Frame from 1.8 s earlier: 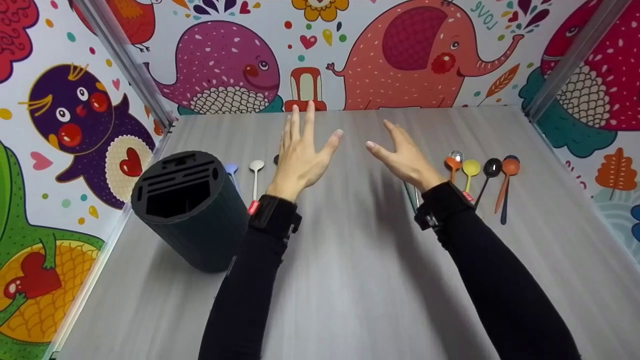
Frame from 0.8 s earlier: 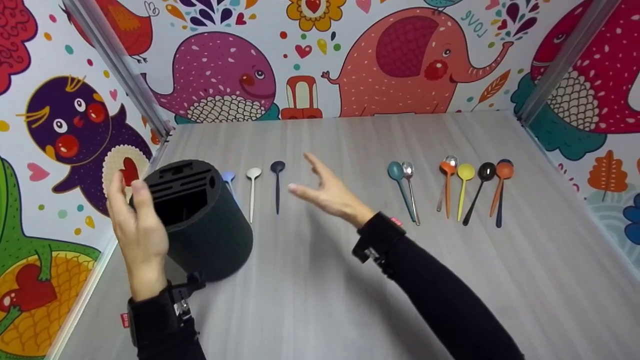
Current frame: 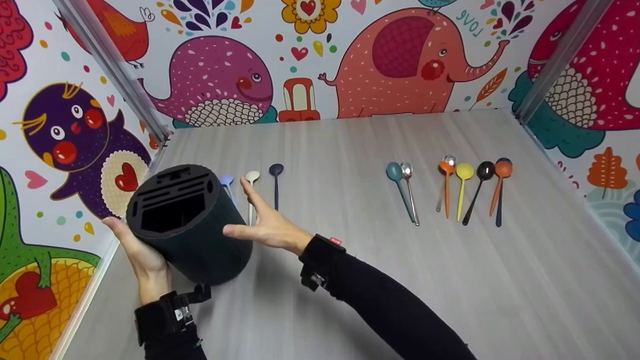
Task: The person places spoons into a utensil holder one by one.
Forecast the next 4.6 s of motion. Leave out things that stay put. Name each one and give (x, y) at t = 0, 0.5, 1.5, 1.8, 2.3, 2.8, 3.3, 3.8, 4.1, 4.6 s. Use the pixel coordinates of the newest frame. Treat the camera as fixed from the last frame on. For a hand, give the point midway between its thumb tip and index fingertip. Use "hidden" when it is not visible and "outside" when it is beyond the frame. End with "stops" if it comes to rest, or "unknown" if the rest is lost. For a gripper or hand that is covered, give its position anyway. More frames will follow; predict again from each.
dark cylindrical utensil holder: (190, 224) (210, 219) (321, 155) (336, 163) (343, 167) stops
left hand: (130, 208) (159, 197) (279, 124) (296, 133) (302, 142) (307, 141) stops
right hand: (233, 205) (238, 204) (348, 141) (365, 143) (374, 147) (375, 147) (374, 148) (393, 181) (402, 198) (408, 190)

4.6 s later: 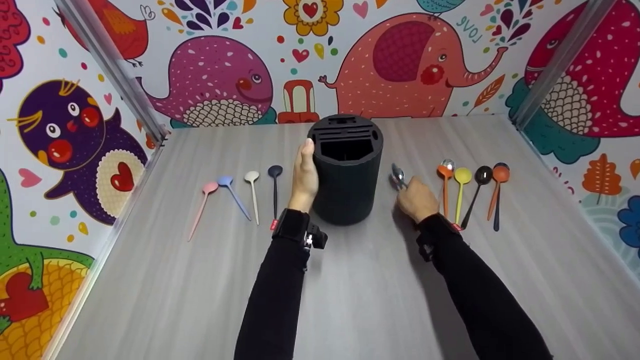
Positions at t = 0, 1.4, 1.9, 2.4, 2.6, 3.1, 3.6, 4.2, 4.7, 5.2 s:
teal spoon: (401, 186) (369, 109) (347, 153) stops
right hand: (407, 193) (355, 118) (355, 109) (374, 107) (384, 108) (407, 135) (407, 165) (403, 186) (399, 198) (399, 197)

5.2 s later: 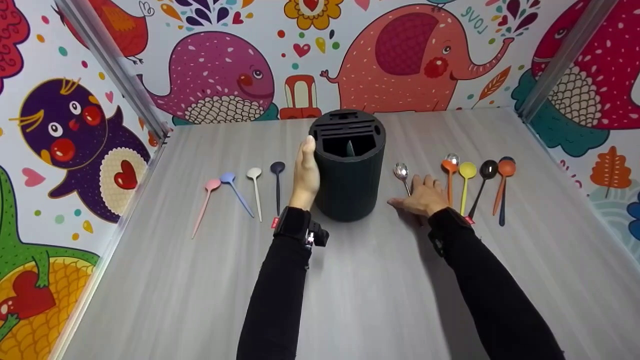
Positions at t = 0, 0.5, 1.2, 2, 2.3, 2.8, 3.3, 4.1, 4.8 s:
silver metal spoon: (408, 190) (408, 189) (408, 188) (409, 190) (407, 192) (408, 193) (407, 194) (399, 178) (403, 135)
right hand: (403, 192) (402, 193) (407, 194) (410, 200) (409, 196) (410, 196) (406, 201) (397, 185) (402, 145)

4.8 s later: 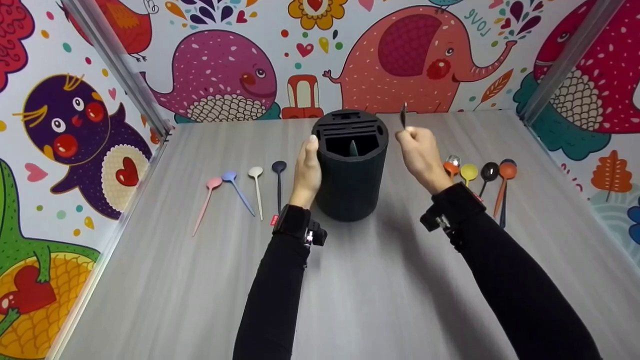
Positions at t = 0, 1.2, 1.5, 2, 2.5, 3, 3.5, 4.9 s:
silver metal spoon: (405, 136) (397, 80) (392, 82) (382, 100) (378, 119) (372, 124) (372, 126) (364, 145)
right hand: (404, 146) (389, 94) (384, 96) (377, 111) (364, 116) (359, 108) (360, 106) (381, 115)

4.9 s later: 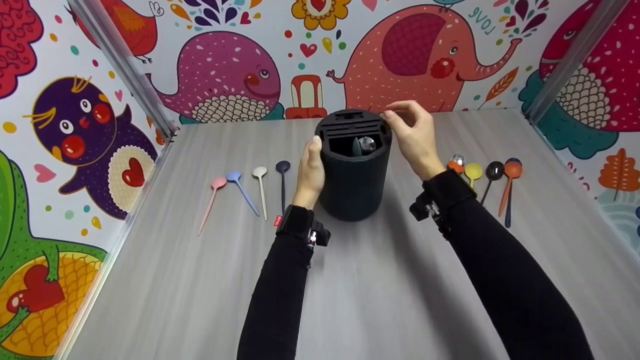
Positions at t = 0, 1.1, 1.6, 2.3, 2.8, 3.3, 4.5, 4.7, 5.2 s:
orange spoon: (455, 169) (455, 169) (455, 169) (456, 182) (455, 183) (456, 184) (446, 169) (446, 163) (437, 141)
right hand: (385, 115) (437, 153) (451, 171) (455, 193) (452, 198) (458, 200) (442, 176) (439, 170) (429, 152)

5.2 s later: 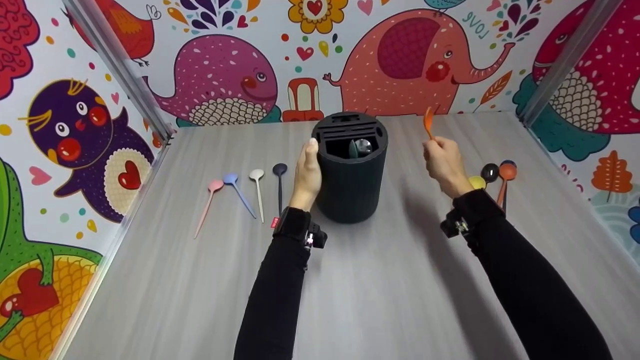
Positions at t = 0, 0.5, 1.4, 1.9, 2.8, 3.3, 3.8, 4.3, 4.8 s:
orange spoon: (432, 143) (418, 119) (400, 92) (390, 102) (364, 132) (355, 140) stops
right hand: (424, 154) (411, 133) (389, 102) (379, 111) (366, 112) (378, 114) (392, 120) (413, 131) (442, 155)

